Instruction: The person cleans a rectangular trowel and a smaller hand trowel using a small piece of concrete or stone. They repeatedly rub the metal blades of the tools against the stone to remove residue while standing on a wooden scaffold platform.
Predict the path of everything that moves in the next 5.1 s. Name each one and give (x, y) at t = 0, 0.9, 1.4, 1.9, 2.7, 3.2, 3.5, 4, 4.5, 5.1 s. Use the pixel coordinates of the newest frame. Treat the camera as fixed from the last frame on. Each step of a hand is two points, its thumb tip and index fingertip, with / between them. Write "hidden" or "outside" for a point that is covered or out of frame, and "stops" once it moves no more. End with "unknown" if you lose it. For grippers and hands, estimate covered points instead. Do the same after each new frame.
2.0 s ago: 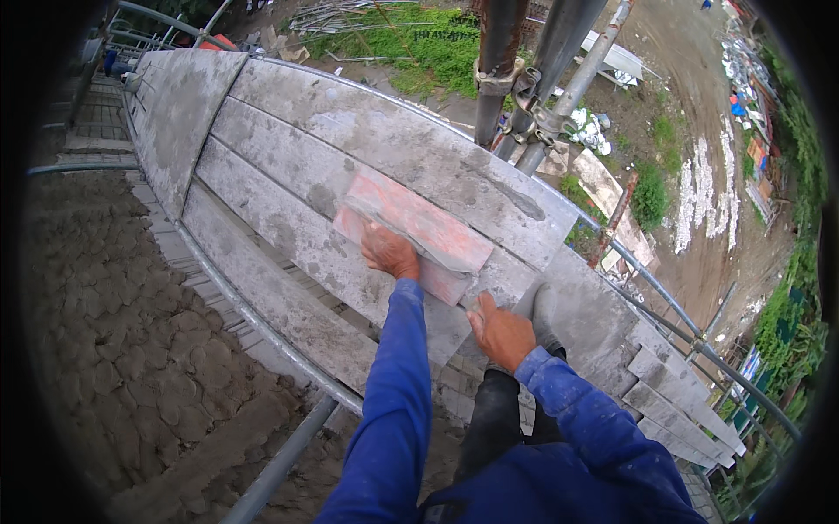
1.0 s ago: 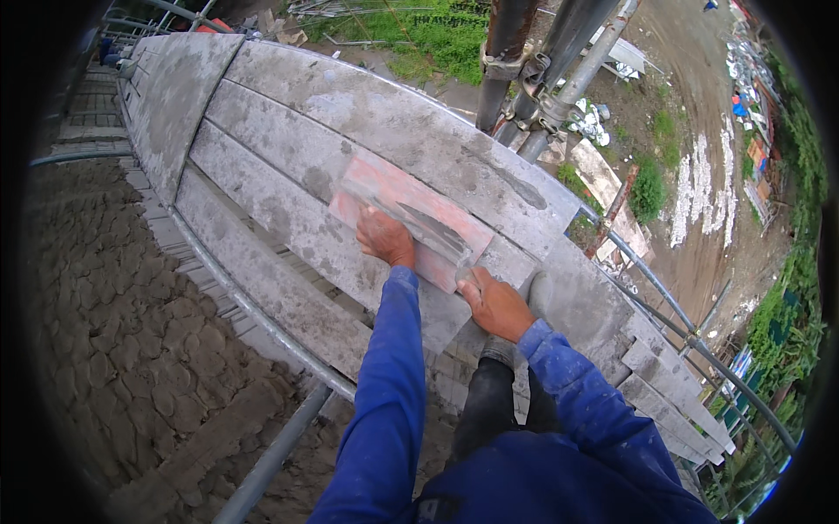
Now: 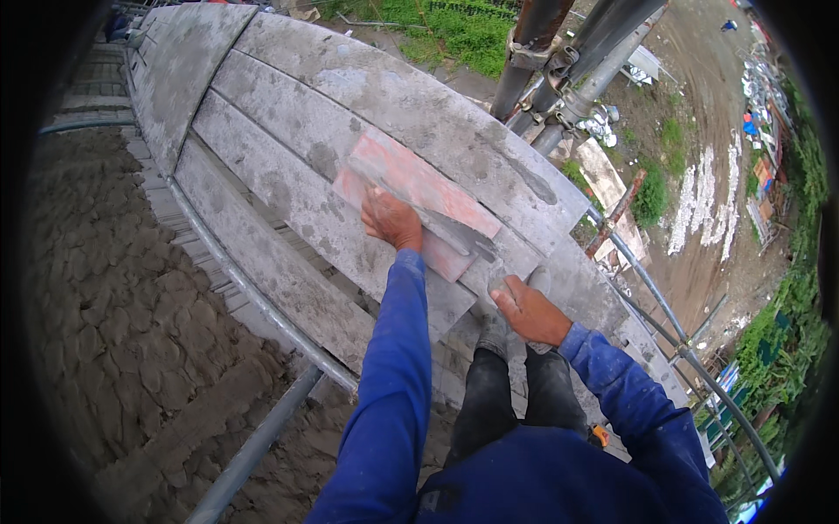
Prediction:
pink rectangular plastering float: (417, 204) (416, 203) (432, 236) (427, 237) (434, 241) (432, 238) (429, 243) (430, 249) (382, 234) (394, 300)
pointed metal hand trowel: (477, 248) (526, 266) (595, 299) (465, 248) (443, 244) (444, 238) (444, 233) (522, 275) (460, 315) (521, 297)
left hand: (383, 191)/(371, 189) (383, 186)/(370, 175) (409, 234)/(397, 226) (430, 253)/(431, 251) (425, 254)/(430, 252) (426, 251)/(429, 249) (426, 250)/(432, 251) (420, 258)/(425, 262) (392, 267)/(373, 261) (391, 308)/(378, 305)
right hand: (502, 295)/(509, 287) (525, 287)/(536, 279) (582, 358)/(578, 344) (470, 293)/(470, 293) (447, 287)/(453, 282) (451, 280)/(454, 281) (448, 276)/(449, 274) (515, 331)/(524, 312) (462, 359)/(475, 332) (515, 357)/(523, 341)

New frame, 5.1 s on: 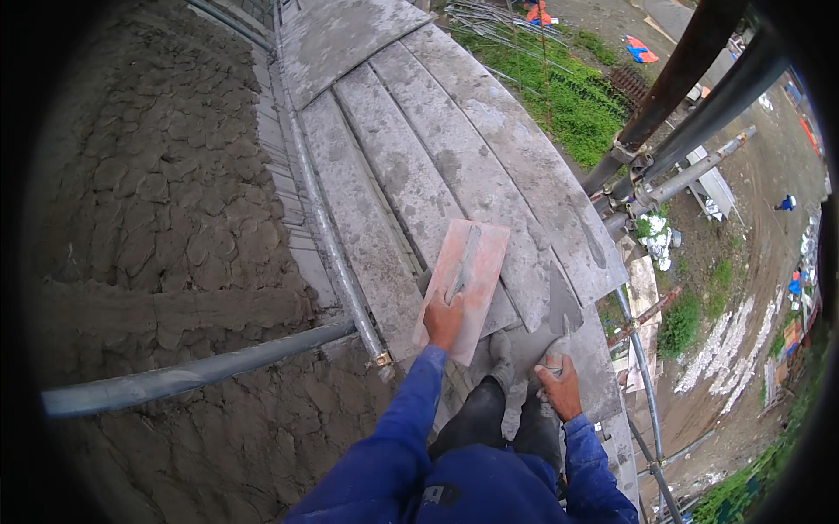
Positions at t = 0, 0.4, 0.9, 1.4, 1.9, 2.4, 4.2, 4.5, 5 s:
pink rectangular plastering float: (461, 288) (384, 298) (377, 300) (386, 303) stops
pointed metal hand trowel: (560, 321) (446, 294) (456, 305) (628, 332) (589, 343) (586, 339) (627, 336) (624, 324) (633, 329)
left hand: (455, 295)/(444, 289) (388, 308)/(378, 304) (390, 310)/(376, 306) (441, 350)/(430, 329) (459, 363)/(452, 344) (474, 370)/(465, 352) (487, 382)/(475, 370) stops
right hand: (539, 365)/(547, 358) (455, 339)/(465, 329) (471, 354)/(481, 340) (591, 354)/(600, 351) (586, 326)/(586, 327) (585, 316)/(585, 314) (623, 327)/(619, 322) stops

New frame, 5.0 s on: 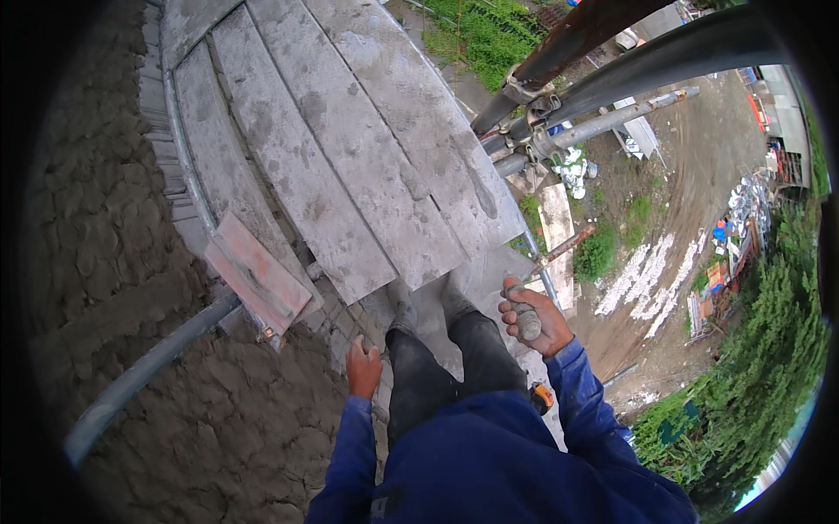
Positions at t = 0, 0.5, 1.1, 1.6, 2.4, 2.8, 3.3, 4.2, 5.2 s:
pointed metal hand trowel: (522, 295) (507, 272) (551, 285) (530, 274) (520, 294) (515, 290) (511, 283) (503, 263) (511, 263)
right hand: (511, 286)/(507, 278) (499, 263)/(496, 258) (552, 332)/(546, 313) (529, 340)/(527, 321) (509, 340)/(508, 331) (512, 334)/(509, 327) (510, 316)/(507, 313) (506, 296)/(506, 299) (508, 282)/(505, 281)

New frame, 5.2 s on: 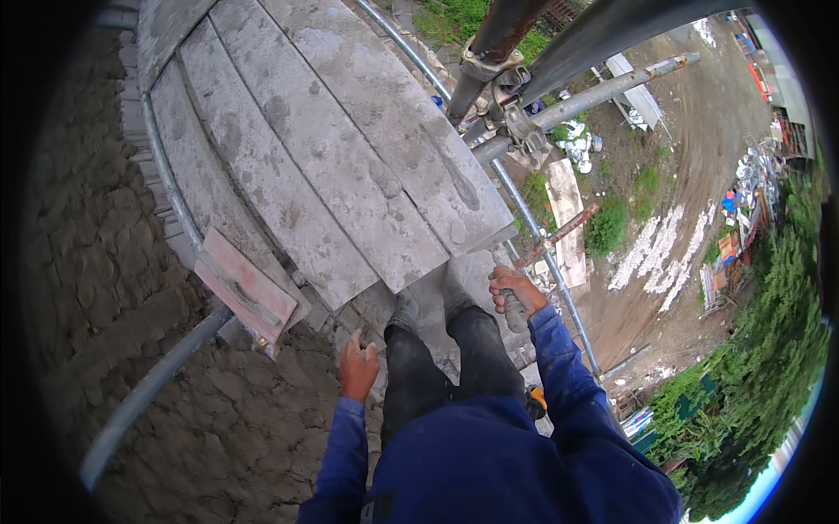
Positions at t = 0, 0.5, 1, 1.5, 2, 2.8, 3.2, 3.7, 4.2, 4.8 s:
pointed metal hand trowel: (498, 257) (497, 253) (490, 261) (494, 273) (484, 272) (497, 303) (462, 315) (474, 318) (475, 281) (486, 255)
left hand: (373, 343)/(359, 328) (369, 346)/(354, 330) (374, 338)/(360, 321) (358, 354)/(343, 338) (364, 342)/(351, 325) (404, 335)/(397, 323) (463, 345)/(464, 342) (474, 341)/(473, 334) (477, 302)/(475, 284) (485, 265)/(481, 251)
right hand: (496, 278)/(493, 276) (492, 286)/(494, 286) (478, 268)/(484, 269) (483, 305)/(490, 304) (479, 285)/(482, 288) (492, 346)/(505, 332) (462, 364)/(481, 339) (472, 357)/(481, 338) (487, 271)/(475, 274) (490, 241)/(476, 248)

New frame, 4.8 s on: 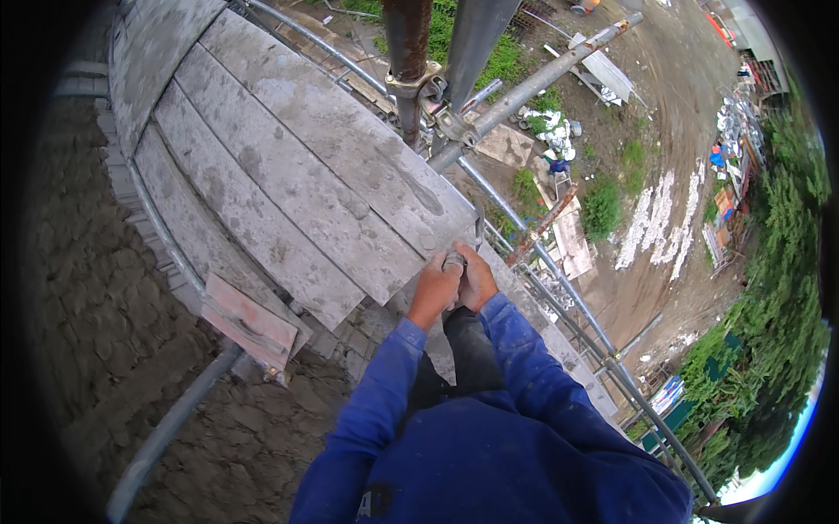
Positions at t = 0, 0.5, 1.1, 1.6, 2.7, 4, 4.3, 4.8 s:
pointed metal hand trowel: (458, 257) (452, 245) (453, 225) (476, 173) (483, 186) (484, 175) (480, 195) (468, 203)
left hand: (456, 266)/(453, 254) (454, 259)/(441, 241) (458, 199)/(448, 210) (472, 175)/(458, 177) (482, 172)/(479, 178) (488, 170)/(482, 176) (482, 183)/(478, 188) (474, 166)/(472, 170)
right hand: (460, 244)/(448, 252) (450, 234)/(440, 238) (502, 214)/(512, 204) (505, 186)/(498, 190) (499, 172)/(492, 178) (507, 175)/(503, 175) (496, 191)/(507, 186) (504, 178)/(499, 177)

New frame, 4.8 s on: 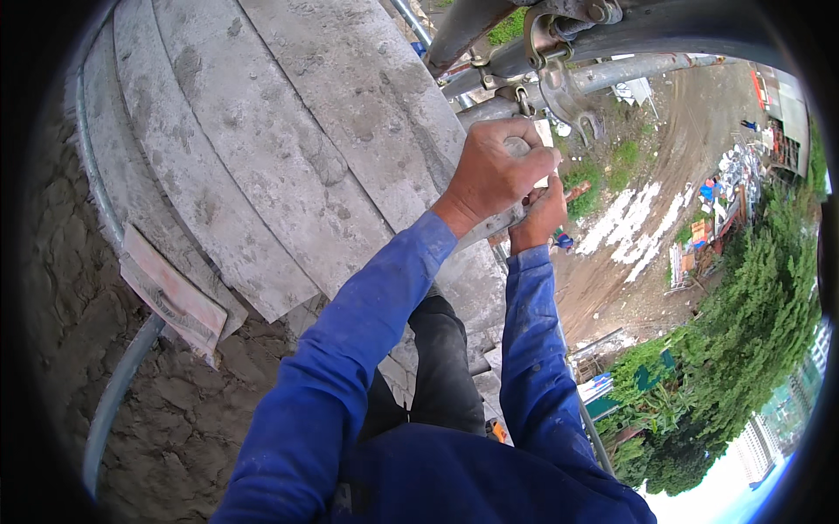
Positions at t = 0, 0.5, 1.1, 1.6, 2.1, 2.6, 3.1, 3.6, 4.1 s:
pointed metal hand trowel: (507, 203) (513, 192) (456, 384) (258, 369) (235, 345) (244, 345) (246, 337) (242, 334) (236, 335)
left hand: (564, 172)/(554, 174) (555, 177)/(545, 178) (459, 407)/(441, 413) (248, 374)/(240, 370) (203, 342)/(202, 330) (208, 334)/(207, 320) (198, 330)/(200, 316) (189, 332)/(190, 318) (184, 333)/(185, 319)
right hand: (557, 175)/(547, 170) (539, 180)/(538, 176) (497, 312)/(489, 304) (284, 334)/(279, 334) (259, 343)/(262, 319) (272, 353)/(264, 322) (274, 351)/(267, 318) (273, 360)/(268, 320) (270, 363)/(267, 321)

